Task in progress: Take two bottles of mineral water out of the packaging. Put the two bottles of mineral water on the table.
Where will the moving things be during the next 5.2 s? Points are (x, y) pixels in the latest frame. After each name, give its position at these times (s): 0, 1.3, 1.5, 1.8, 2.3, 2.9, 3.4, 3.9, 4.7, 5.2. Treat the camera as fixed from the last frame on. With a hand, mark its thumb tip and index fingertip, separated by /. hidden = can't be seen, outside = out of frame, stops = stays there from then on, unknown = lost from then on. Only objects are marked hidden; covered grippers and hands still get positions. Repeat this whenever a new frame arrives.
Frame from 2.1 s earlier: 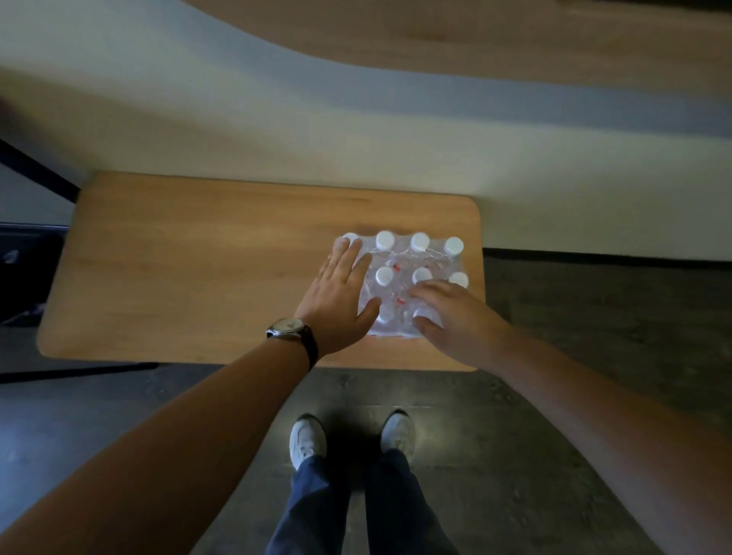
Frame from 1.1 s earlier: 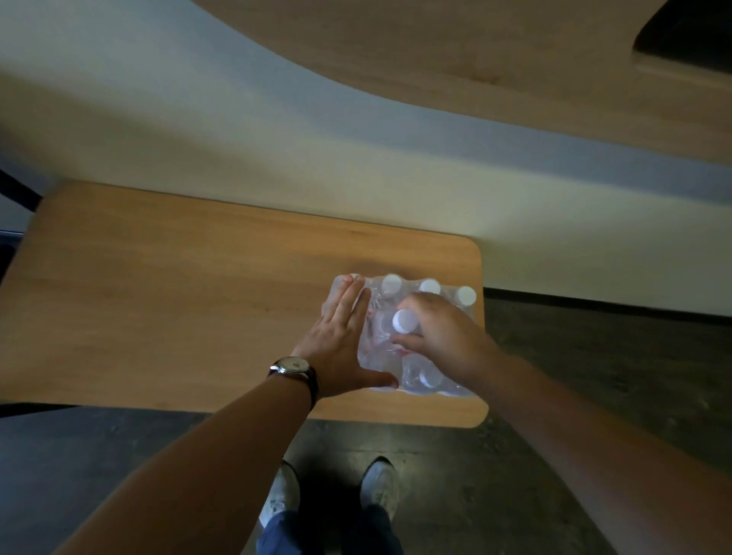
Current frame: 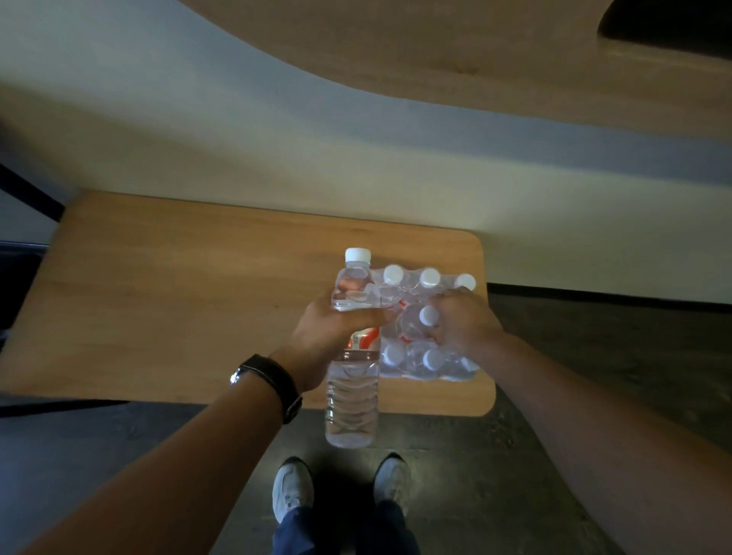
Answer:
red-label water bottle: (355, 349) (355, 348) (351, 343) (351, 329) (224, 409) hidden hidden hidden hidden hidden
red-label water bottle: (424, 319) (403, 320) (415, 315) (455, 278) (365, 352) hidden hidden hidden hidden hidden
left hand: (392, 318)/(387, 297) (387, 312)/(375, 294) (386, 306)/(372, 287) (383, 285)/(367, 271) (241, 340)/(231, 315) unknown
right hand: (419, 331)/(429, 315) (402, 333)/(403, 312) (413, 325)/(415, 304) (503, 206)/(487, 215) (300, 195)/(306, 253) unknown

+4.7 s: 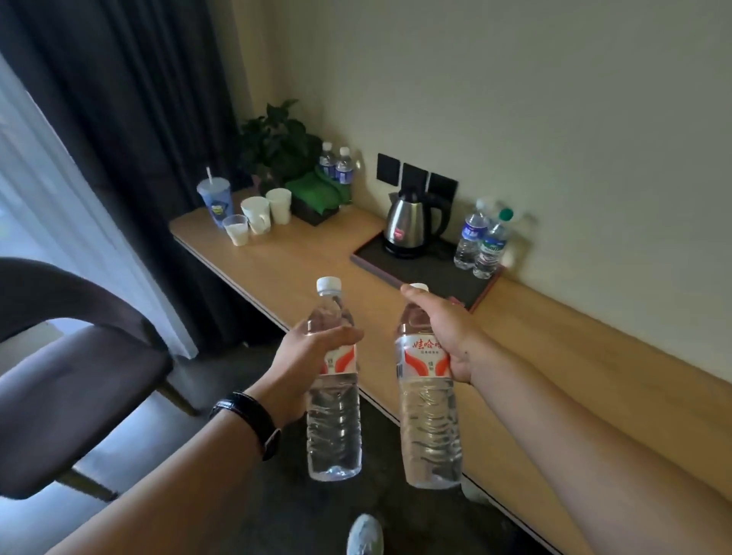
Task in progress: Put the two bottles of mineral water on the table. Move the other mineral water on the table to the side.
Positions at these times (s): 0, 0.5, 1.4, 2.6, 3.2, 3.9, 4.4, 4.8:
red-label water bottle: (333, 381) (382, 279) (414, 275) (417, 289) stops
red-label water bottle: (428, 389) (446, 318) (443, 305) (446, 314) (439, 316) stops
blue-label water bottle with white cap: (471, 237) (471, 237) (471, 237) (471, 237) (471, 237) (474, 236) (494, 235) (563, 290)
green-capped water bottle: (493, 245) (493, 245) (493, 245) (493, 245) (493, 245) (493, 246) (511, 249) (588, 306)
left hand: (362, 338)/(351, 326) (408, 245)/(403, 248) (429, 269)/(434, 256) (422, 298)/(429, 269) (444, 216)/(449, 215) (481, 212)/(485, 204) (510, 207)/(513, 203) (577, 259)/(587, 257)
right hand: (397, 290)/(398, 319) (439, 226)/(436, 254) (450, 244)/(446, 257) (442, 265)/(444, 266) (487, 229)/(485, 231) (497, 220)/(510, 217) (518, 217)/(532, 218) (595, 273)/(611, 267)

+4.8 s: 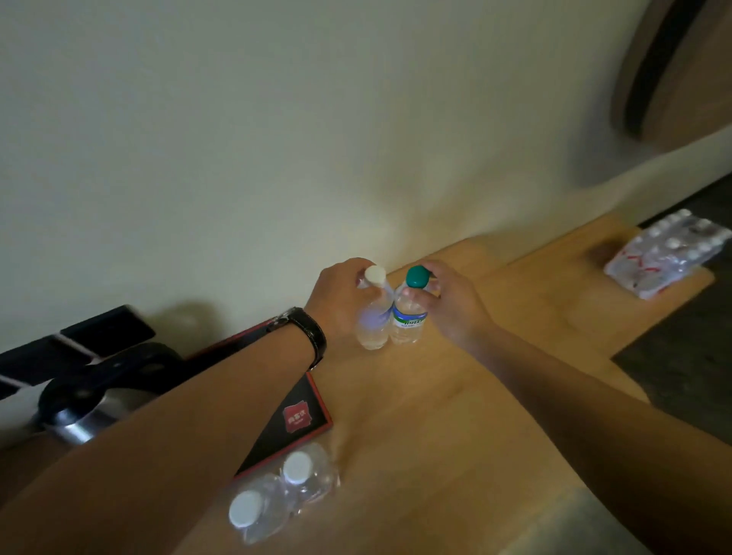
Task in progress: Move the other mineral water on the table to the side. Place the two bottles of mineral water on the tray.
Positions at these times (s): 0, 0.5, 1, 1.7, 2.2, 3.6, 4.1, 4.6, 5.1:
red-label water bottle: (258, 508) (258, 508) (258, 508) (258, 508) (258, 508) (250, 453) (221, 346) (229, 328) (229, 334)
red-label water bottle: (308, 474) (308, 474) (308, 474) (308, 474) (308, 474) (303, 422) (265, 328) (268, 315) (268, 315)
blue-label water bottle with white cap: (374, 309) (500, 340) (507, 348) (513, 340) (513, 340) (513, 340) hidden hidden hidden
green-capped water bottle: (409, 308) (538, 348) (544, 358) (552, 352) (552, 352) (552, 352) hidden hidden hidden
left hand: (377, 292)/(379, 279) (525, 327)/(526, 309) (540, 333)/(535, 315) (442, 330)/(430, 311) (252, 444)/(250, 422) (260, 458)/(244, 421) (230, 349)/(208, 319) (241, 330)/(217, 306) (249, 347)/(204, 325)
right hand: (403, 290)/(410, 275) (546, 326)/(562, 314) (558, 338)/(570, 325) (447, 342)/(453, 303) (296, 498)/(282, 414) (285, 446)/(278, 387) (247, 344)/(243, 292) (254, 327)/(253, 285) (268, 342)/(270, 294)

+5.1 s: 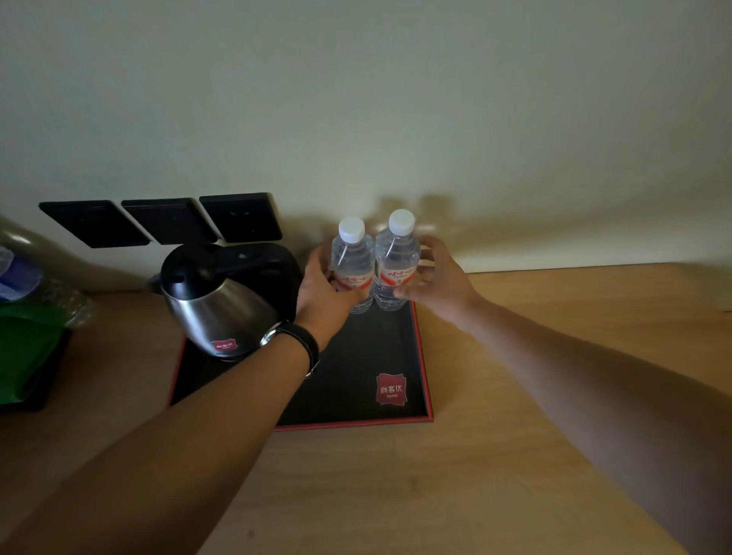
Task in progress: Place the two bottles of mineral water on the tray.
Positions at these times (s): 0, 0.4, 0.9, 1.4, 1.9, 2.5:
left hand: (371, 292)/(331, 247) (372, 295)/(346, 266) (370, 293)/(346, 264) (370, 291)/(346, 262) (373, 291)/(348, 263) (375, 278)/(345, 240)
right hand: (393, 295)/(413, 240) (393, 290)/(405, 251) (392, 289)/(405, 250) (393, 287)/(405, 249) (391, 289)/(404, 250) (388, 278)/(408, 235)

